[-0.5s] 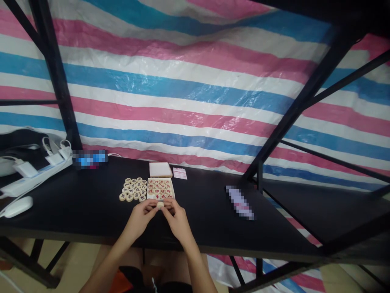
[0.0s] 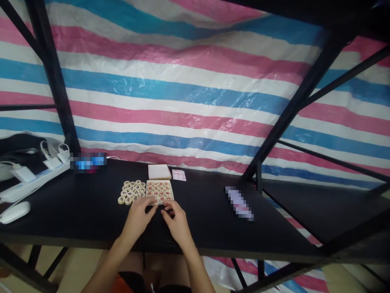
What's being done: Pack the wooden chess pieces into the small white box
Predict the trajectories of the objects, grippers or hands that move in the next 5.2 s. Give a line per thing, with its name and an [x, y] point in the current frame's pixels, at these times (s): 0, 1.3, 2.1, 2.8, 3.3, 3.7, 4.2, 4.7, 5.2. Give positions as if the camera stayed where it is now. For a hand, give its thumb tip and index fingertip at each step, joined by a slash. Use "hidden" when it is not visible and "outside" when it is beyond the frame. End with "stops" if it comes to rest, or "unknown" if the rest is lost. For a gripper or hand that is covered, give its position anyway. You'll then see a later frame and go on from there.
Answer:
round wooden chess piece with red character: [158, 202] hidden [150, 198] stops
folded white chessboard sheet with red grid: [179, 175] [179, 175] [182, 174] [167, 189] [164, 193] stops
round wooden chess piece with black character: [121, 200] [121, 200] [121, 200] [121, 200] [121, 200] [121, 200] [120, 201] [120, 201] [164, 209]
left hand: [155, 204]/[157, 202] [151, 203]/[154, 203] [150, 204]/[156, 201] [150, 203]/[155, 201] [151, 203]/[156, 202] [150, 205]/[155, 202] [136, 202]/[138, 197] [121, 203]/[121, 202] [163, 210]/[165, 200]
right hand: [165, 211]/[162, 205] [178, 197]/[175, 196] [181, 173]/[181, 172] [168, 186]/[165, 179] [171, 187]/[167, 186] [165, 193]/[162, 192] [176, 179]/[172, 179] [174, 183]/[170, 183] [171, 201]/[168, 201]

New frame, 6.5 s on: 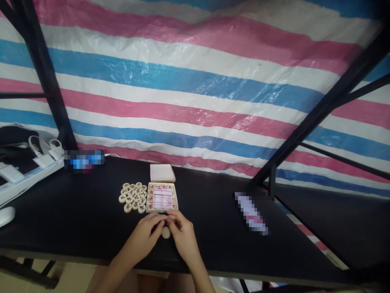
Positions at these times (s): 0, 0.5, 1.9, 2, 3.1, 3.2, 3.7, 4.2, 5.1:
round wooden chess piece with black character: [166, 232] [163, 231] [161, 219] [162, 218] [163, 221] [164, 222] [163, 222] [172, 185] hidden
left hand: [163, 221]/[172, 219] [162, 236]/[167, 231] [160, 222]/[164, 211] [159, 222]/[162, 215] [159, 224]/[161, 216] [162, 224]/[163, 220] [159, 223]/[163, 219] [158, 224]/[165, 213] [157, 224]/[166, 218]
right hand: [168, 216]/[165, 213] [174, 216]/[168, 216] [163, 220]/[160, 216] [163, 220]/[160, 219] [164, 225]/[163, 223] [166, 224]/[164, 224] [165, 222]/[167, 222] [171, 184]/[171, 185] [176, 187]/[169, 185]

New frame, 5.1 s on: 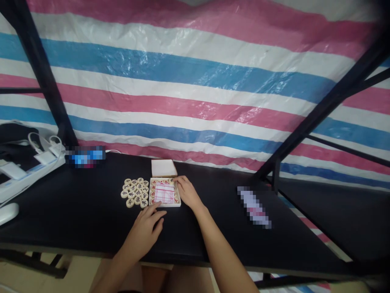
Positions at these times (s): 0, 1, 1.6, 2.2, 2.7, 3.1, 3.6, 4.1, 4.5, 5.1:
round wooden chess piece with black character: [130, 203] [130, 202] [166, 216] [166, 219] [166, 218] [167, 214] stops
left hand: [159, 220]/[168, 213] [130, 207]/[130, 202] [166, 220]/[168, 212] [165, 223]/[163, 228] [164, 217]/[167, 218] [163, 216]/[165, 215] [163, 217]/[166, 208] [166, 218]/[167, 216] [162, 219]/[167, 211] [162, 217]/[166, 217]
right hand: [178, 183]/[171, 181] [187, 185]/[182, 179] [170, 210]/[170, 216] [167, 217]/[165, 218] [168, 215]/[165, 212] [169, 216]/[166, 213] [169, 219]/[166, 211] [170, 219]/[166, 218] [168, 218]/[164, 210] [170, 216]/[166, 214]

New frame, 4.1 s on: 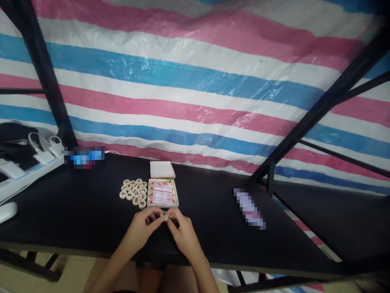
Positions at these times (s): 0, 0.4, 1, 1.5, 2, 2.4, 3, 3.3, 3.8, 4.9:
round wooden chess piece with black character: [165, 216] [163, 215] [165, 214] [163, 214] [164, 212] [163, 212] [163, 183] [163, 182] hidden [165, 182]
round wooden chess piece with black character: [142, 204] [142, 204] [142, 204] [142, 204] [142, 204] [142, 204] [142, 204] [142, 204] [142, 204] [144, 213]
left hand: [163, 218]/[165, 216] [160, 219]/[164, 211] [159, 216]/[164, 217] [161, 215]/[164, 207] [162, 217]/[164, 209] [160, 217]/[164, 209] [159, 218]/[165, 209] [159, 219]/[165, 213] [159, 218]/[165, 214] [142, 217]/[147, 212]
right hand: [168, 219]/[164, 218] [166, 218]/[162, 210] [168, 216]/[163, 214] [166, 220]/[162, 216] [167, 217]/[164, 216] [167, 220]/[162, 216] [165, 188]/[161, 186] [164, 186]/[162, 185] [167, 187]/[164, 184] [169, 218]/[164, 215]

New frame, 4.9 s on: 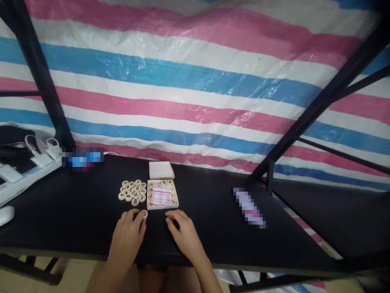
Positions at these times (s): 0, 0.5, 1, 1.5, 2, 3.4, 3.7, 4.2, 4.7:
round wooden chess piece with black character: [144, 214] [165, 218] [164, 218] [163, 216] [164, 216] [160, 214] [155, 183] [159, 182] [159, 182]
left hand: [142, 218]/[146, 213] [162, 221]/[165, 217] [161, 218]/[166, 212] [160, 218]/[164, 216] [162, 218]/[164, 217] [158, 215]/[160, 206] [155, 185]/[154, 183] [151, 184]/[153, 181] [120, 200]/[122, 194]

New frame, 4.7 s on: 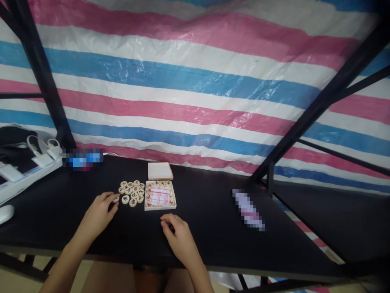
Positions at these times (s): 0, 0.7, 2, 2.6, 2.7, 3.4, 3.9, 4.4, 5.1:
round wooden chess piece with black character: [116, 199] [159, 220] [161, 221] [161, 219] [160, 218] [159, 220] [161, 220] [161, 222] [158, 214]
left hand: [119, 201]/[120, 195] [159, 226]/[161, 225] [160, 220]/[160, 227] [159, 221]/[160, 219] [158, 221]/[160, 214] [158, 225]/[160, 218] [158, 222]/[161, 220] [157, 225]/[162, 226] [156, 218]/[159, 212]
right hand: [165, 223]/[159, 223] [162, 223]/[159, 217] [166, 220]/[162, 212] [163, 224]/[160, 218] [164, 223]/[160, 217] [162, 226]/[159, 217] [165, 223]/[161, 222] [165, 225]/[160, 227] [165, 220]/[162, 212]

